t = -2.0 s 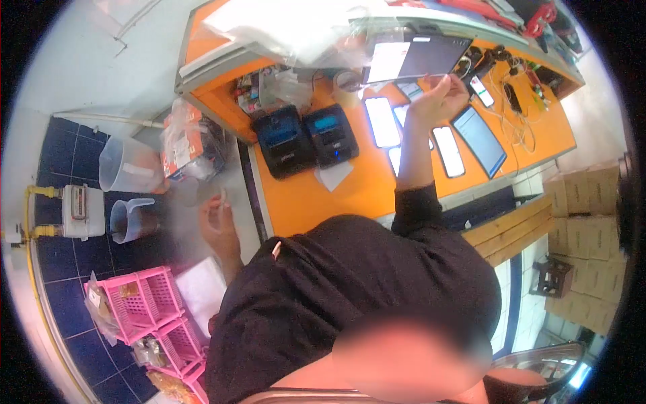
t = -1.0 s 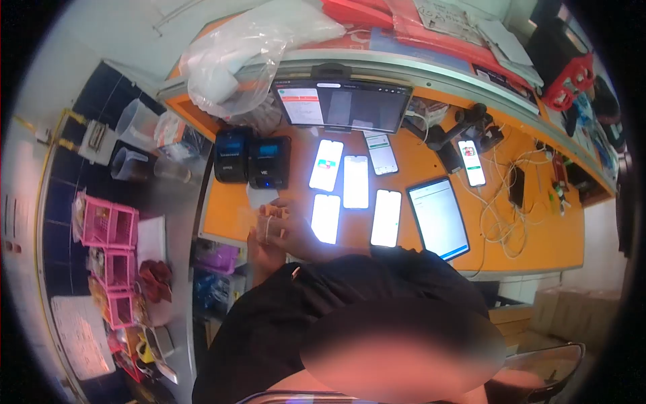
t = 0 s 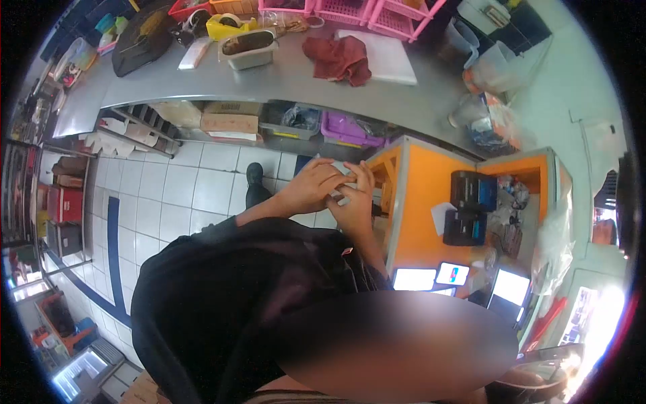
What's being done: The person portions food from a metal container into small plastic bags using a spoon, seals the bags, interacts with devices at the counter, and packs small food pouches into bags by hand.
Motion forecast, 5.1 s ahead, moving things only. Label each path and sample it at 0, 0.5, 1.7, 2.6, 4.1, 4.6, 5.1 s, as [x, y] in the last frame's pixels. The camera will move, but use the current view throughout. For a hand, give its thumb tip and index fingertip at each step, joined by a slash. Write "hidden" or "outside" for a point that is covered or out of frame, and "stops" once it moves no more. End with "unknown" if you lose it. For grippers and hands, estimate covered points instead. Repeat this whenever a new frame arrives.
long metal spoon with dark handle: [258, 43] [258, 43] [256, 54] [286, 45] [239, 26] [234, 36] [277, 36]
small clear zip bag: [340, 180] [206, 62] [212, 63] [206, 41] [242, 33] [231, 33] [238, 33]
left hand: [337, 198]/[348, 183] [220, 62]/[214, 54] [220, 63]/[213, 58] [212, 41]/[206, 34] [248, 36]/[251, 31] [242, 35]/[243, 27] [242, 38]/[238, 36]
right hand: [331, 197]/[335, 190] [275, 41]/[290, 38] [272, 34]/[264, 40] [299, 32]/[289, 37] [209, 12]/[217, 4] [204, 17]/[212, 6] outside/[249, 7]

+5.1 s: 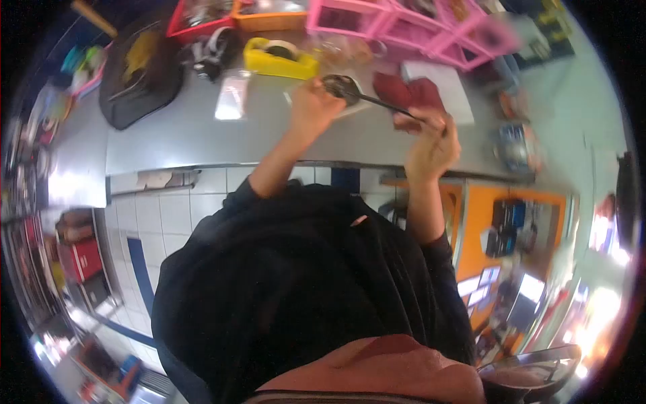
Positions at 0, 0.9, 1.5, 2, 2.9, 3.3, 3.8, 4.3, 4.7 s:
rectangular metal food container: [341, 100] [341, 100] [341, 100] [341, 100] [341, 100] [327, 93] stops
long metal spoon with dark handle: [383, 103] [341, 102] [341, 102] [341, 102] [341, 102] [328, 102] [346, 100] [348, 101] [343, 105]
small clear zip bag: [331, 93] [307, 101] [349, 82] [367, 55] hidden hidden hidden hidden hidden
left hand: [341, 106]/[330, 97] [304, 88]/[304, 68] [331, 70]/[333, 71] [360, 51]/[360, 47] [267, 109]/[263, 113] [299, 120]/[299, 123] [299, 110]/[296, 107] [301, 115]/[298, 111] [302, 116]/[299, 110]
right hand: [437, 115]/[413, 112] [354, 88]/[375, 73] [367, 78]/[366, 76] [377, 48]/[377, 45] [378, 80]/[381, 71] [347, 81]/[347, 83] [379, 75]/[369, 82] [376, 83]/[368, 88] [366, 86]/[358, 92]

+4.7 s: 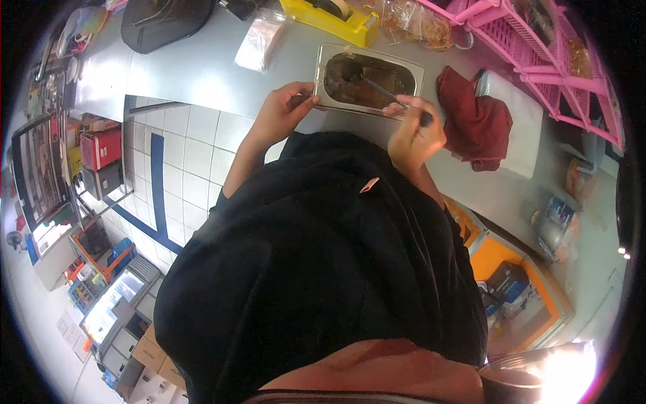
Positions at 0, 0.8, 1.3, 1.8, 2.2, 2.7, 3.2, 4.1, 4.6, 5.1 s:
rectangular metal food container: [368, 81] [379, 85] [389, 90] [385, 86] [375, 83] [377, 80] [382, 82] [388, 90] [384, 90] [390, 90]
long metal spoon with dark handle: [386, 93] [367, 110] [409, 129] [401, 122] [369, 110] [392, 101] [424, 110] [413, 120] [385, 118] [401, 107]
left hand: [317, 100]/[318, 89] [323, 101]/[326, 89] [340, 111]/[342, 101] [333, 108]/[337, 100] [325, 104]/[329, 94] [333, 105]/[335, 96] [339, 112]/[340, 100] [340, 117]/[343, 110] [334, 112]/[338, 107] [345, 114]/[347, 109]
right hand: [412, 97]/[400, 97] [381, 142]/[381, 128] [423, 143]/[419, 139] [424, 134]/[409, 130] [399, 117]/[382, 118] [442, 116]/[419, 109] [437, 122]/[433, 119] [433, 125]/[417, 121] [418, 116]/[396, 119] [448, 122]/[428, 114]

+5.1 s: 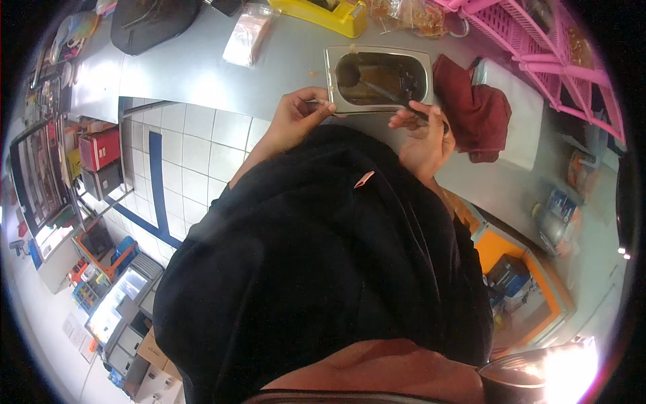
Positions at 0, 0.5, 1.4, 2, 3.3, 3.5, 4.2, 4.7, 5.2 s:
rectangular metal food container: [380, 80] [379, 73] [380, 73] [380, 73] [380, 73] [381, 74] [550, 163] [563, 183] [563, 181]
long metal spoon with dark handle: [392, 98] [414, 88] [431, 81] [431, 81] [431, 81] [436, 82] [569, 167] [565, 192] hidden
dark red cloth: [474, 110] [474, 110] [477, 119] [310, 242] [423, 162] [440, 159] [520, 204] [525, 200] [524, 190]
left hand: [332, 107]/[334, 101] [333, 100]/[337, 93] [266, 63]/[256, 45] [211, 93]/[206, 81] [324, 123]/[306, 66] [367, 111]/[356, 54] [539, 178]/[559, 142] [553, 189]/[569, 170] [418, 128]/[408, 108]
right hand: [440, 113]/[418, 105] [465, 111]/[444, 102] [482, 126]/[496, 126] [316, 198]/[415, 229] [409, 125]/[426, 127] [411, 157]/[425, 149] [510, 199]/[522, 204] [522, 194]/[529, 200] [531, 163]/[535, 165]

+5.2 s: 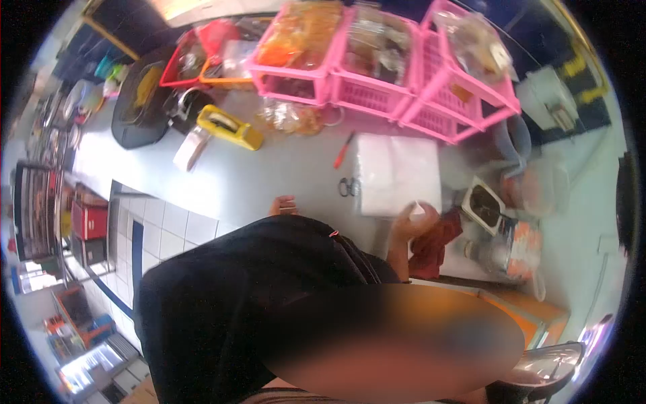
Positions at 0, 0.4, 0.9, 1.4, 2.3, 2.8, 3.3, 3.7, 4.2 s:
small clear food pouch: hidden [309, 119] [300, 140] [310, 121] stops
bunch of small clear food pouches: hidden hidden [266, 125] [267, 155] [266, 176] stops
left hand: [301, 208]/[295, 196] [267, 171]/[264, 158] [268, 151]/[258, 138] [256, 156]/[254, 152] [255, 200]/[244, 194] [251, 204]/[241, 196] [252, 201]/[243, 197] [253, 203]/[245, 196] [256, 197]/[247, 191]
right hand: [415, 204]/[422, 203] [289, 118]/[287, 105] [288, 129]/[290, 126] [362, 119]/[367, 115] [418, 114]/[409, 114] [420, 117]/[411, 119] [421, 115]/[411, 117] [416, 102]/[414, 88] [416, 110]/[426, 107]

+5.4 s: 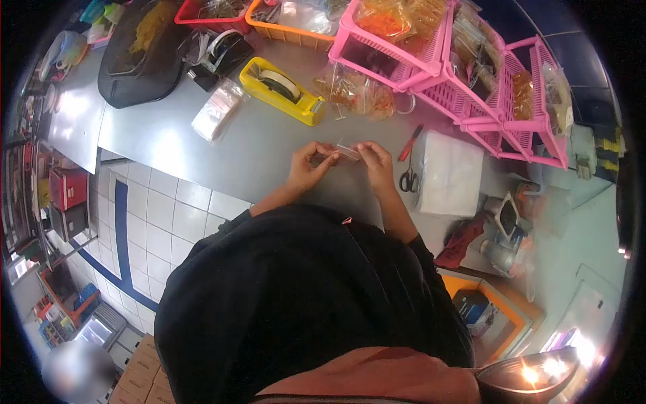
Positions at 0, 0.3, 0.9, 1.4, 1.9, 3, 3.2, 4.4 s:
small clear food pouch: [380, 102] [370, 98] [363, 96] [362, 105] [336, 152] hidden hidden hidden
bunch of small clear food pouches: [344, 154] [339, 160] [342, 160] [337, 156] [333, 158] [334, 159] [338, 166] [334, 158]
small clear food pouch: hidden hidden hidden hidden [378, 105] [371, 114] [366, 120] hidden
small clear food pouch: hidden hidden hidden hidden hidden hidden [376, 97] [354, 105]
left hand: [337, 159]/[333, 155] [328, 160]/[332, 153] [332, 158]/[334, 151] [324, 152]/[326, 145] [326, 150]/[332, 146] [325, 157]/[326, 152] [330, 165]/[333, 159] [321, 158]/[323, 153]
right hand: [356, 148]/[354, 146] [364, 101]/[374, 92] [348, 100]/[346, 87] [353, 108]/[357, 107] [349, 151]/[350, 147] [371, 119]/[373, 111] [367, 129]/[371, 120] [359, 111]/[360, 109]

